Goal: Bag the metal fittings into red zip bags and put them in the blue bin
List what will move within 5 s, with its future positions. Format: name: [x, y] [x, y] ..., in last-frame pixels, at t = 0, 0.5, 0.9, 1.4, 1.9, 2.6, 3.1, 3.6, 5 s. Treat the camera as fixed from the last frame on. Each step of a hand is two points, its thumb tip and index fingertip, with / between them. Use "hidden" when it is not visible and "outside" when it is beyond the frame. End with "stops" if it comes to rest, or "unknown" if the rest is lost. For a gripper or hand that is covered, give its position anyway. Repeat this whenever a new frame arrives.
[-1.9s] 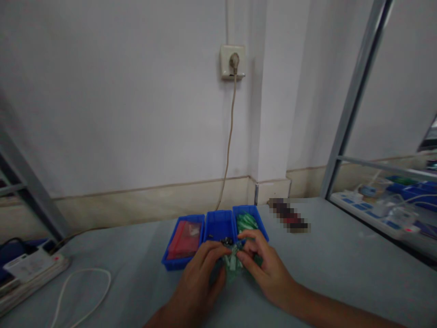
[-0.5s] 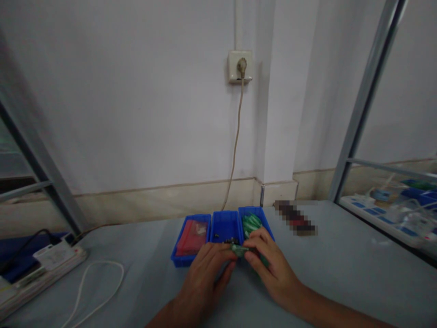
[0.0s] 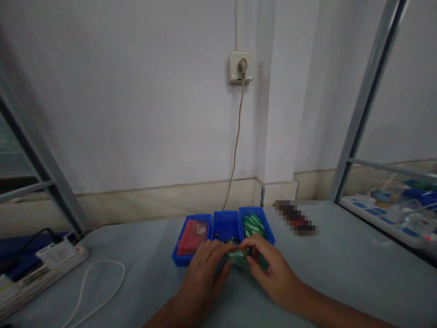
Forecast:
small green zip bag: [238, 255] [254, 224] [262, 211] hidden hidden hidden hidden hidden hidden
small green zip bag: hidden [266, 271] [266, 271] [266, 271] [257, 268] [246, 263] [249, 264] [239, 260] [241, 256]
left hand: [228, 259]/[236, 250] [235, 267]/[238, 272] [239, 273]/[244, 276] [229, 257]/[237, 250] [227, 251]/[227, 240] [230, 257]/[239, 246] [243, 277]/[245, 255] [231, 258]/[238, 245] [232, 261]/[238, 249]
right hand: [247, 256]/[240, 252] [259, 229]/[259, 223] [268, 212]/[263, 206] [259, 220]/[255, 215] [249, 273]/[246, 274] [252, 247]/[245, 248] [251, 251]/[244, 253] [247, 257]/[245, 261] [242, 261]/[246, 265]

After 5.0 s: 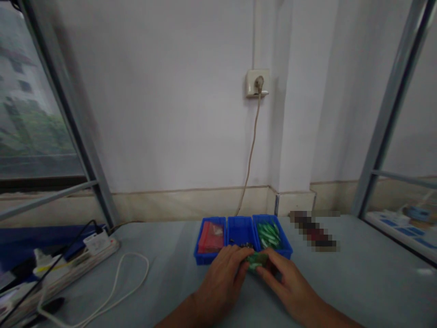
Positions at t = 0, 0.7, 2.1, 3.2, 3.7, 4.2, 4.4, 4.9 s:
left hand: [247, 266]/[253, 254] [249, 267]/[255, 256] [248, 267]/[254, 257] [248, 267]/[253, 255] [248, 267]/[254, 257] [246, 267]/[252, 262] [246, 266]/[248, 268] [244, 266]/[255, 257]
right hand: [256, 267]/[260, 272] [258, 267]/[259, 272] [259, 265]/[259, 270] [258, 267]/[257, 268] [258, 267]/[258, 263] [265, 265]/[256, 261] [261, 268]/[258, 262] [264, 262]/[262, 260]

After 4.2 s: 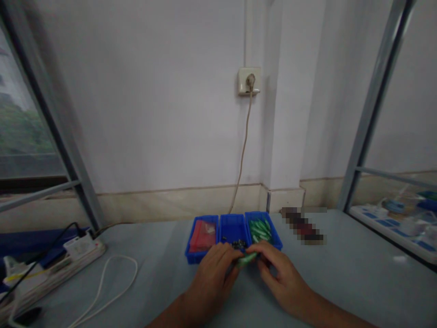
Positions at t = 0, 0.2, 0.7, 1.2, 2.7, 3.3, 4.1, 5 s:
left hand: [238, 264]/[244, 259] [238, 263]/[240, 265] [236, 263]/[246, 254] [241, 268]/[242, 269] [245, 276]/[249, 279] [244, 274]/[248, 276] [233, 249]/[224, 223] [234, 251]/[222, 228]
right hand: [257, 261]/[247, 258] [253, 264]/[250, 258] [255, 258]/[254, 256] [252, 263]/[252, 263] [264, 225]/[260, 215] [255, 241]/[250, 225] [256, 243]/[252, 218] [251, 252]/[249, 229]

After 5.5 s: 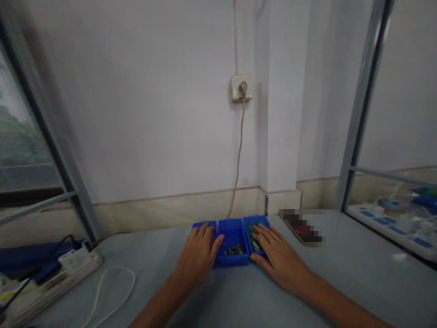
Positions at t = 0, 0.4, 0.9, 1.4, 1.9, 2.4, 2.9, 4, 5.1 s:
stack of red zip bags: [204, 243] [207, 245] [205, 251] [206, 255] [206, 257] [205, 257] [196, 262] [206, 246] hidden
blue plastic bin: [202, 242] [203, 246] [201, 252] [201, 256] [201, 256] [201, 256] [196, 261] [202, 248] [203, 242]
left hand: [221, 236]/[217, 231] [217, 227]/[216, 233] [211, 233]/[214, 236] [212, 236]/[214, 241] [210, 236]/[211, 244] [209, 233]/[208, 241] [205, 231]/[204, 241] [209, 220]/[210, 228] [220, 285]/[222, 287]
right hand: [250, 256]/[250, 236] [251, 255]/[250, 233] [251, 255]/[250, 233] [252, 257]/[245, 238] [251, 262]/[242, 249] [253, 259]/[243, 249] [253, 260]/[244, 251] [251, 264]/[242, 254] [250, 264]/[241, 254]

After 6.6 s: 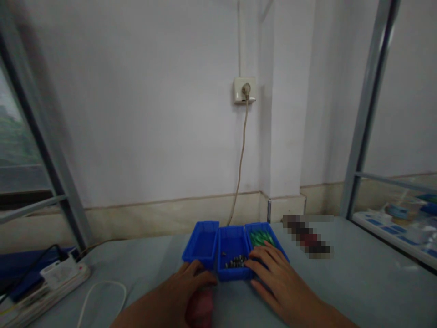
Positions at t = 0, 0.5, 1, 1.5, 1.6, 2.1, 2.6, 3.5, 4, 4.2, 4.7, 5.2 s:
stack of red zip bags: [200, 308] [198, 306] [197, 305] [196, 305] [196, 304] [194, 293] [194, 293] [194, 293] [198, 312] [196, 313] [196, 300] [191, 300]
left hand: outside/[220, 289] outside/[219, 287] outside/[215, 306] outside/[217, 305] outside/[220, 304] [203, 289]/[211, 263] [216, 214]/[217, 213] [222, 271]/[221, 239] outside/[216, 273] outside/[209, 272] outside/[213, 269] [204, 321]/[208, 262]
right hand: [254, 282]/[242, 267] [254, 281]/[243, 267] [254, 281]/[243, 267] [254, 280]/[243, 267] [254, 280]/[242, 267] [254, 279]/[242, 266] [254, 278]/[242, 266] [254, 279]/[243, 268] [252, 278]/[243, 268] [253, 278]/[243, 268] [257, 265]/[253, 263] [259, 264]/[255, 264]

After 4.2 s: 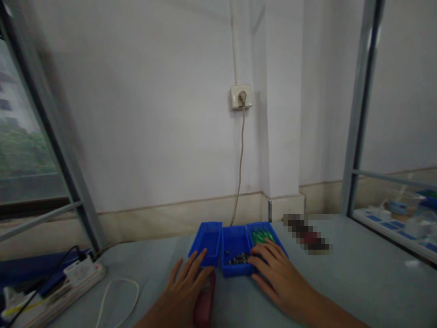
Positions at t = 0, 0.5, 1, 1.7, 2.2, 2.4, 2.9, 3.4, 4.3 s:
stack of red zip bags: [202, 302] [202, 292] [197, 292] [197, 292] [196, 290] [195, 289] [193, 285] stops
blue plastic bin: [238, 250] [241, 251] [242, 250] [242, 252] [242, 252] [242, 252] [242, 252] [245, 256] [243, 247]
pile of small metal fittings: [239, 260] [245, 259] [246, 258] [246, 260] [246, 260] [246, 260] [246, 260] [250, 267] [249, 262]
left hand: outside/[214, 269] [213, 324]/[217, 267] [210, 313]/[213, 259] [200, 321]/[211, 266] [202, 321]/[211, 265] [223, 316]/[226, 274] [246, 293]/[246, 266] [244, 284]/[244, 280] [243, 290]/[249, 284]
right hand: [255, 274]/[245, 264] [259, 262]/[255, 260] [260, 261]/[257, 261] [259, 264]/[257, 263] [257, 267]/[258, 267] [258, 264]/[260, 265] [259, 265]/[260, 268] [261, 276]/[257, 274] [260, 254]/[255, 239]

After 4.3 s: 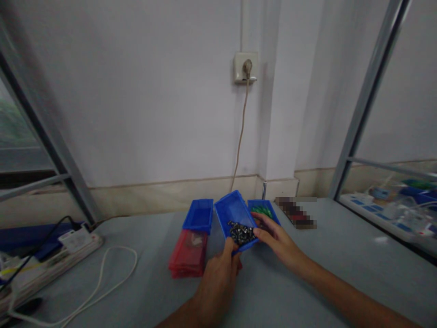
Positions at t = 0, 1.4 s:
pile of small metal fittings: [242, 234] [241, 263]
left hand: [234, 257]/[240, 253] [249, 278]/[249, 251]
right hand: [253, 227]/[248, 216] [251, 240]/[250, 213]

